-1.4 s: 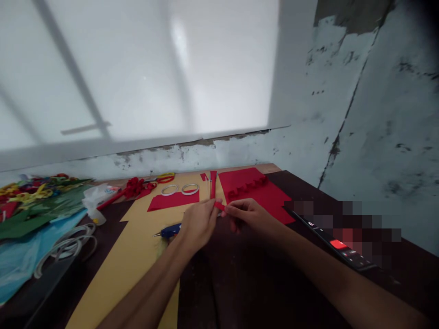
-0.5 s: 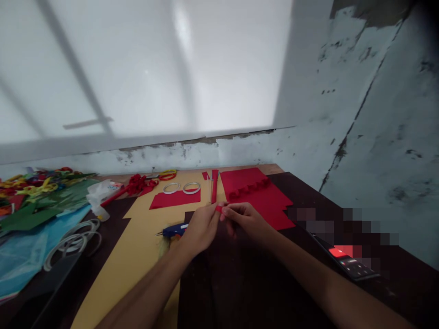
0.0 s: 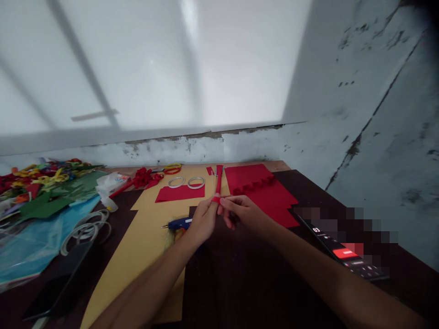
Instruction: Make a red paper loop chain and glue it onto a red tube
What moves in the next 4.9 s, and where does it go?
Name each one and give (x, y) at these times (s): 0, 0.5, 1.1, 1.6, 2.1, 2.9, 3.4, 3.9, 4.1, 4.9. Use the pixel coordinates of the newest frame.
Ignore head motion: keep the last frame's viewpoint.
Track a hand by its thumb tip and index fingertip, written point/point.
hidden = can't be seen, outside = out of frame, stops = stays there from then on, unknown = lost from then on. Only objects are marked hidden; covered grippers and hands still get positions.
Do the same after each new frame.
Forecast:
narrow red paper strip: (217, 200) (224, 208) (222, 204) (226, 207) (228, 220) (227, 214) (224, 216) (222, 216) (223, 217) (230, 224)
left hand: (220, 197)/(225, 215) (228, 206)/(232, 218) (224, 205)/(229, 196) (225, 208)/(232, 195) (231, 202)/(239, 196) (221, 195)/(219, 191) (225, 199)/(225, 193) (223, 199)/(221, 193) (226, 201)/(222, 196) (232, 207)/(228, 203)
right hand: (220, 199)/(223, 216) (226, 207)/(228, 224) (227, 205)/(228, 221) (225, 206)/(228, 223) (227, 204)/(235, 225) (224, 210)/(221, 209) (222, 216)/(222, 214) (294, 189)/(303, 202) (302, 194)/(313, 207) (230, 207)/(231, 206)

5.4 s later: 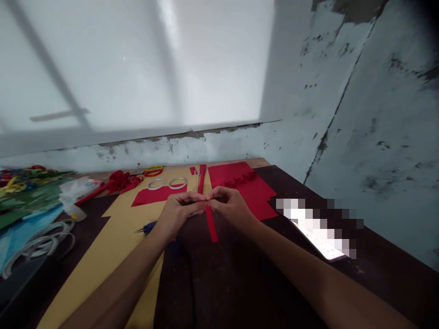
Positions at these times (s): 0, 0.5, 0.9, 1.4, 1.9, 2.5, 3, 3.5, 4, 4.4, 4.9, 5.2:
narrow red paper strip: (211, 221) (211, 219) (210, 219) (205, 213) (203, 208) (200, 209) (200, 210) (200, 210) (206, 212) (209, 218) stops
left hand: (207, 203)/(206, 198) (208, 204)/(206, 197) (207, 203)/(206, 199) (203, 200)/(202, 198) (204, 195)/(199, 194) (203, 196)/(199, 193) (204, 197)/(200, 193) (205, 199)/(201, 194) (206, 201)/(202, 198) (207, 207)/(204, 202) stops
right hand: (209, 202)/(210, 201) (210, 201)/(210, 200) (209, 203)/(210, 200) (217, 188)/(219, 196) (297, 192)/(306, 215) unknown

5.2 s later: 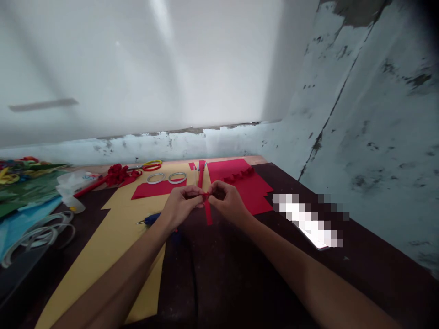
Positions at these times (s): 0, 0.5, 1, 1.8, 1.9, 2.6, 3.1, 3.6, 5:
narrow red paper strip: (208, 209) (209, 208) (210, 206) (209, 204) (210, 203) (209, 201) (208, 200) (206, 198) (202, 195)

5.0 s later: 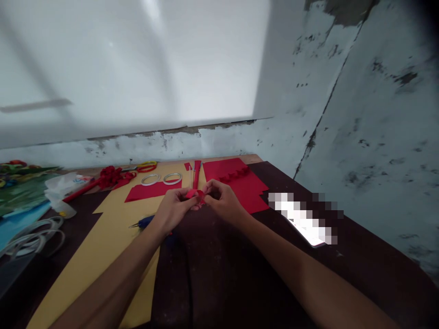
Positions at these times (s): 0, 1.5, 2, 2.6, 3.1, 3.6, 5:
narrow red paper strip: (196, 196) (197, 197) (196, 197) (199, 195) (204, 197) (204, 201) (205, 213)

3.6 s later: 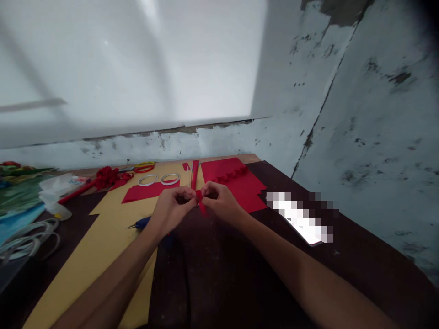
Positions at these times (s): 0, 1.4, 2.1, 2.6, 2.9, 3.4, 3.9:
narrow red paper strip: (201, 201) (203, 213) (199, 214) (198, 214) (197, 212) (199, 213) (198, 207)
right hand: (204, 201)/(204, 197) (204, 202)/(203, 200) (314, 206)/(320, 232) (316, 221)/(323, 240) (297, 202)/(296, 211) (224, 196)/(223, 196) (198, 193)/(197, 192)

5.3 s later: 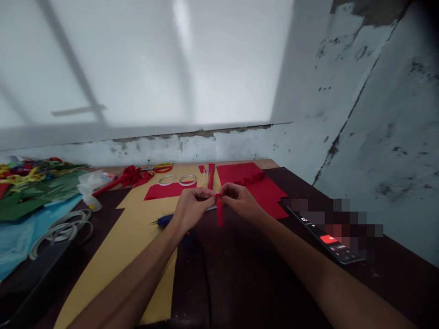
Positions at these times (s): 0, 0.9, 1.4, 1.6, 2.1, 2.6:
narrow red paper strip: (219, 208) (220, 203) (218, 199) stops

